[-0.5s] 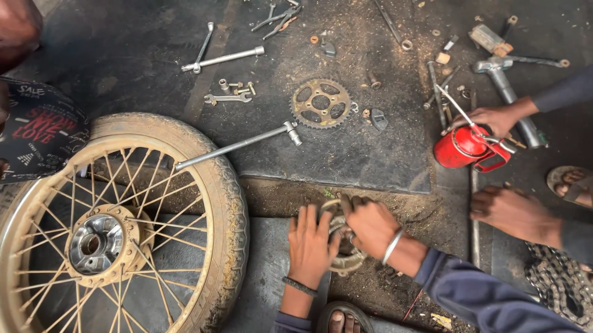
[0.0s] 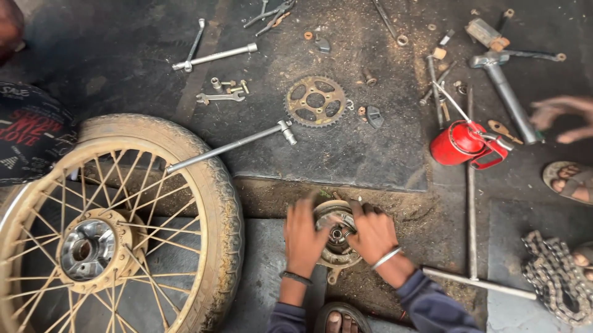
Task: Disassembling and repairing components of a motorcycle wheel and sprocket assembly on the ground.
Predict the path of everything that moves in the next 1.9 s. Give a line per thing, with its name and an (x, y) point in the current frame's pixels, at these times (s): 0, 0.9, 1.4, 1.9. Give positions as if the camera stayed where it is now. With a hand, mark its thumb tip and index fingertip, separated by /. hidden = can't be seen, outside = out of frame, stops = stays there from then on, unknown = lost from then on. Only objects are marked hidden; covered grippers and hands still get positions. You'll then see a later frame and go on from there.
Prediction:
round metal drum brake plate with brake shoes: (336, 235) (349, 237) (341, 226) (304, 209)
left hand: (337, 222)/(318, 198) (333, 239)/(331, 211) (323, 222)/(314, 203) (297, 193)/(305, 173)
right hand: (355, 233)/(357, 201) (359, 244)/(368, 215) (343, 245)/(371, 224) (310, 233)/(309, 217)

